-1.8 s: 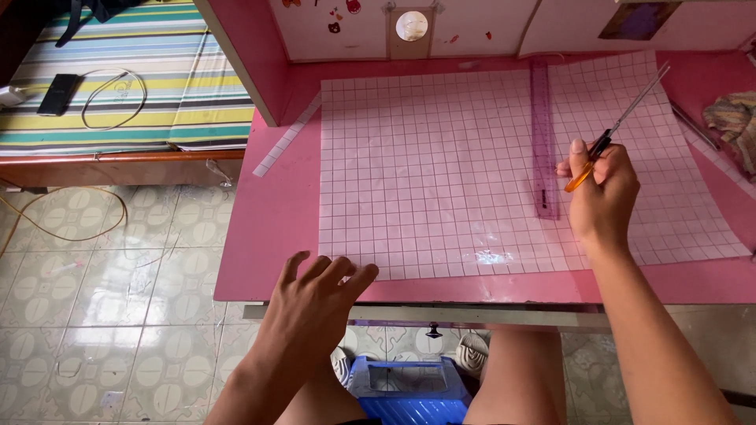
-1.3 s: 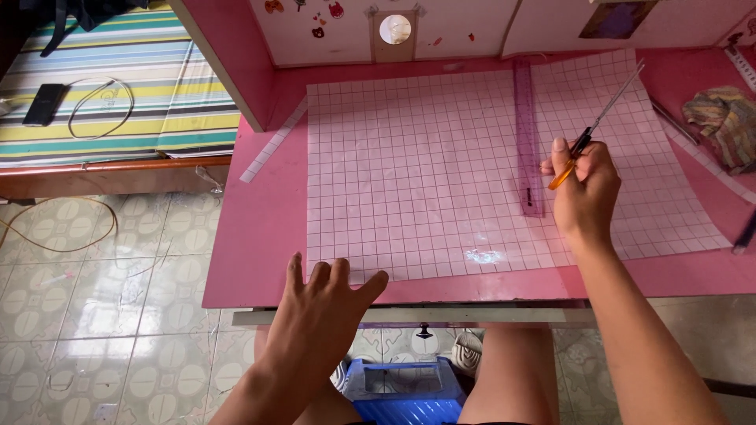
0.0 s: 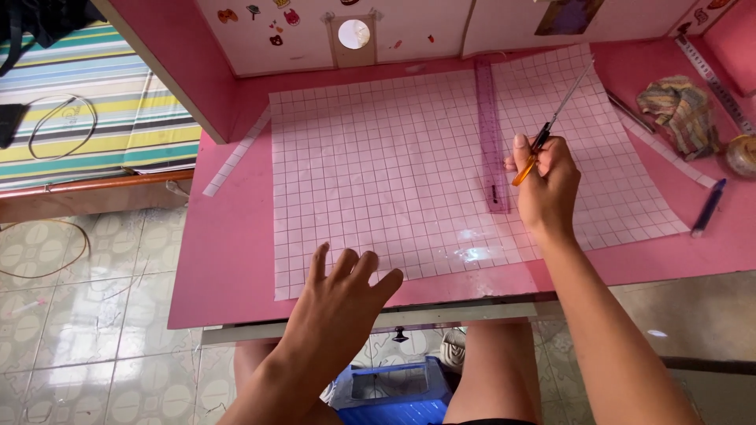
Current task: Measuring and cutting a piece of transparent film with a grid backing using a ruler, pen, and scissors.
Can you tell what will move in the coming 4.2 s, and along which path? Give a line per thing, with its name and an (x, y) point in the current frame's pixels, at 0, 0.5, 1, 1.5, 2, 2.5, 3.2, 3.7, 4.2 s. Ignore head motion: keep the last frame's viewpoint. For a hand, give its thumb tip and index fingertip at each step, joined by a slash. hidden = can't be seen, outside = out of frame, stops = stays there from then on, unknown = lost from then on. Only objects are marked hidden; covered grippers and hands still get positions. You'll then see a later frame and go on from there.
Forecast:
orange-handled scissors: (547, 128) (548, 128) (451, 231) (468, 225) (481, 213) (445, 214) (431, 236) (430, 217) (427, 198)
left hand: (355, 295)/(392, 278) (356, 294)/(404, 277) (383, 289)/(399, 273) (384, 297)/(393, 284) (400, 292)/(409, 273) (393, 286)/(407, 274) (399, 291)/(402, 273) (395, 286)/(388, 266) (392, 264)/(393, 251)
right hand: (522, 136)/(525, 159) (521, 137)/(525, 157) (454, 258)/(445, 261) (455, 253)/(449, 254) (468, 240)/(454, 247) (440, 247)/(432, 252) (428, 274)/(420, 263) (426, 250)/(417, 240) (416, 234)/(422, 228)

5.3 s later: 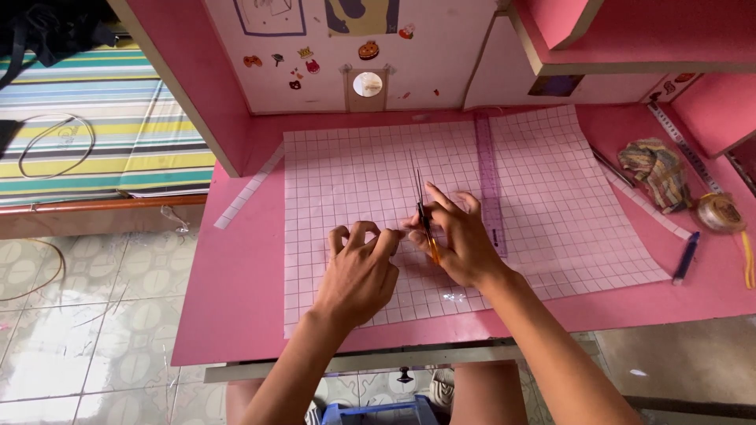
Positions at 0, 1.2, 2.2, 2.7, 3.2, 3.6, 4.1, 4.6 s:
orange-handled scissors: (422, 210) (576, 219) stops
blue pen: (685, 257) hidden (690, 244) (420, 183) (433, 184) (432, 186) stops
right hand: (402, 240)/(411, 232) (579, 244)/(618, 232) (706, 226)/(692, 217) (397, 183)/(395, 195) (403, 190)/(425, 214) (405, 189)/(432, 215) (406, 195)/(418, 217) (406, 195)/(418, 217)

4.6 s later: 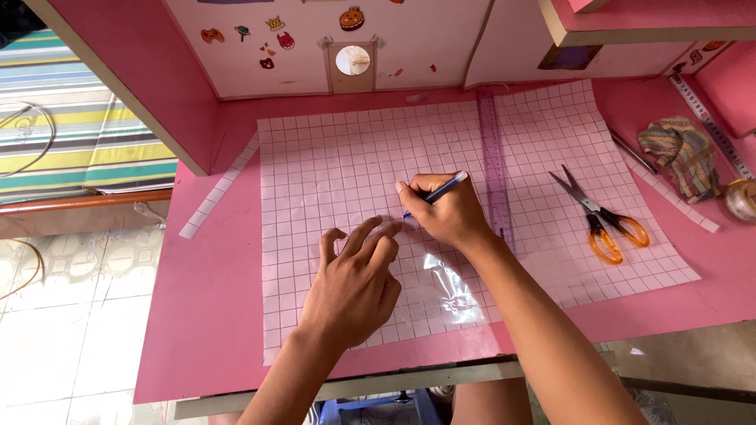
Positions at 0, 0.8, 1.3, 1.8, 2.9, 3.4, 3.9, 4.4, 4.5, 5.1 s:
orange-handled scissors: (593, 208) (593, 208) (593, 208) (593, 208) (604, 218) (654, 324) (562, 200) (572, 207) (560, 246) outside
blue pen: (436, 194) (438, 194) (438, 195) (530, 209) (704, 232) stops
transparent film sheet with grid backing: (449, 213) (449, 213) (449, 213) (449, 213) (449, 213) (449, 213) (439, 231) (438, 232) (438, 237) (437, 241)
purple plastic ruler: (494, 169) (494, 169) (494, 169) (494, 169) (494, 169) (494, 169) (494, 169) (549, 171) (542, 204) (542, 204)
left hand: (382, 273)/(390, 265) (383, 273)/(391, 265) (383, 273)/(391, 265) (380, 272)/(387, 265) (396, 335)/(386, 323) (378, 385)/(373, 371) (382, 364)/(446, 424) (392, 372)/(439, 424) (395, 375)/(438, 422) (421, 389)/(438, 400)
right hand: (404, 188)/(418, 213) (406, 188)/(421, 213) (408, 189)/(421, 214) (494, 180)/(494, 173) (609, 244)/(621, 236) (633, 360)/(619, 313) (538, 224)/(528, 214) (554, 225)/(550, 219) (544, 270)/(539, 269) outside

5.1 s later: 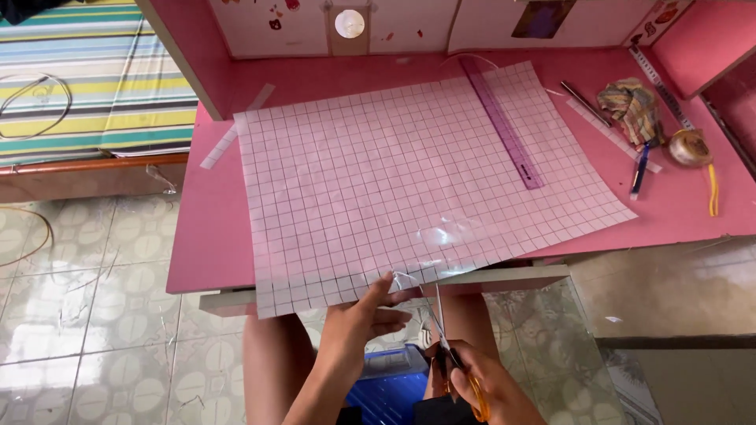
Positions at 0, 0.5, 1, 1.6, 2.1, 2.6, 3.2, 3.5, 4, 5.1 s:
orange-handled scissors: (445, 347) (444, 315) (438, 278) (417, 343) (417, 344) (420, 351) stops
transparent film sheet with grid backing: (413, 179) (414, 169) (424, 156) (397, 200) (393, 199) (388, 202) stops
left hand: (392, 276)/(408, 294) (409, 243)/(411, 250) (402, 227)/(414, 243) (395, 309)/(406, 337) (399, 311)/(405, 351) (399, 319)/(407, 351) (398, 322)/(406, 356) (398, 323)/(410, 359) (398, 320)/(408, 357) (398, 319)/(397, 366)
right hand: (452, 364)/(426, 346) (444, 330)/(426, 329) (441, 283)/(420, 300) (414, 363)/(405, 364) (415, 367)/(403, 366) (412, 370)/(403, 366) (417, 373)/(404, 370) (415, 374)/(404, 369) (415, 369)/(403, 372) (416, 369)/(406, 376)

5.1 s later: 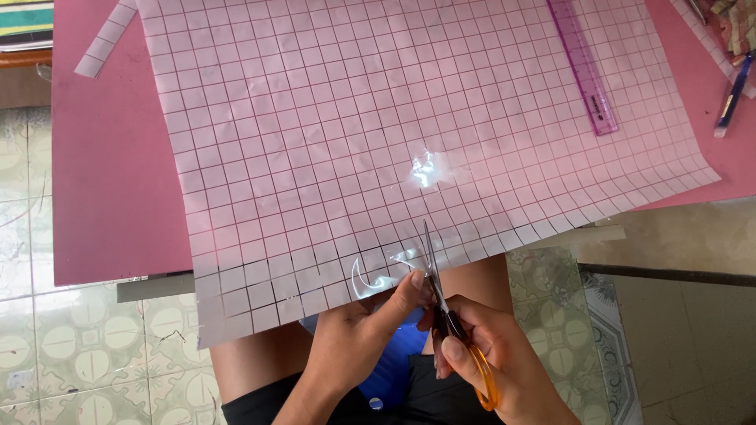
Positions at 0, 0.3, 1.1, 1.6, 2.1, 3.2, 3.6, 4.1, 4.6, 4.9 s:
left hand: (421, 275)/(415, 332) (420, 274)/(419, 330) (418, 278)/(425, 325) (419, 277)/(424, 324) (419, 278)/(428, 318) (420, 277)/(422, 330) (420, 277)/(424, 334) (420, 275)/(428, 330) (419, 277)/(430, 319) (418, 276)/(430, 322)
right hand: (442, 339)/(420, 337) (441, 339)/(420, 338) (440, 338)/(420, 341) (440, 338)/(419, 341) (439, 339)/(420, 341) (437, 340)/(422, 344) (437, 338)/(426, 348) (437, 341)/(430, 350) stops

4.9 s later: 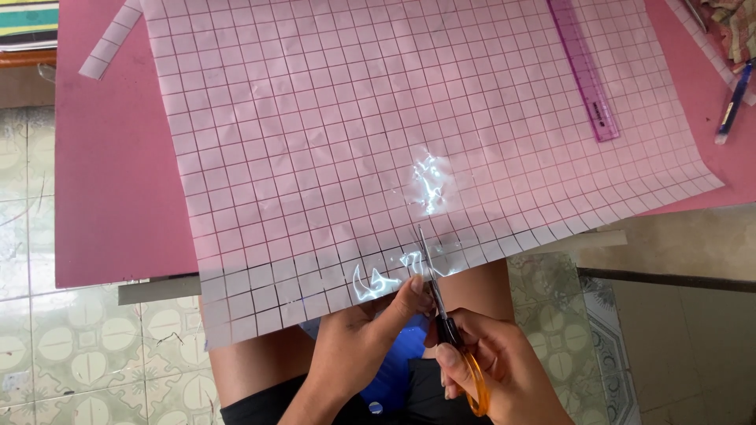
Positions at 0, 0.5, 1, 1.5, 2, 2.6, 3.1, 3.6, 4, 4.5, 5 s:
left hand: (420, 281)/(431, 326) (419, 282)/(428, 325) (420, 282)/(429, 328) (418, 282)/(429, 320) (418, 281)/(427, 327) (404, 268)/(425, 329) (410, 257)/(426, 316) stops

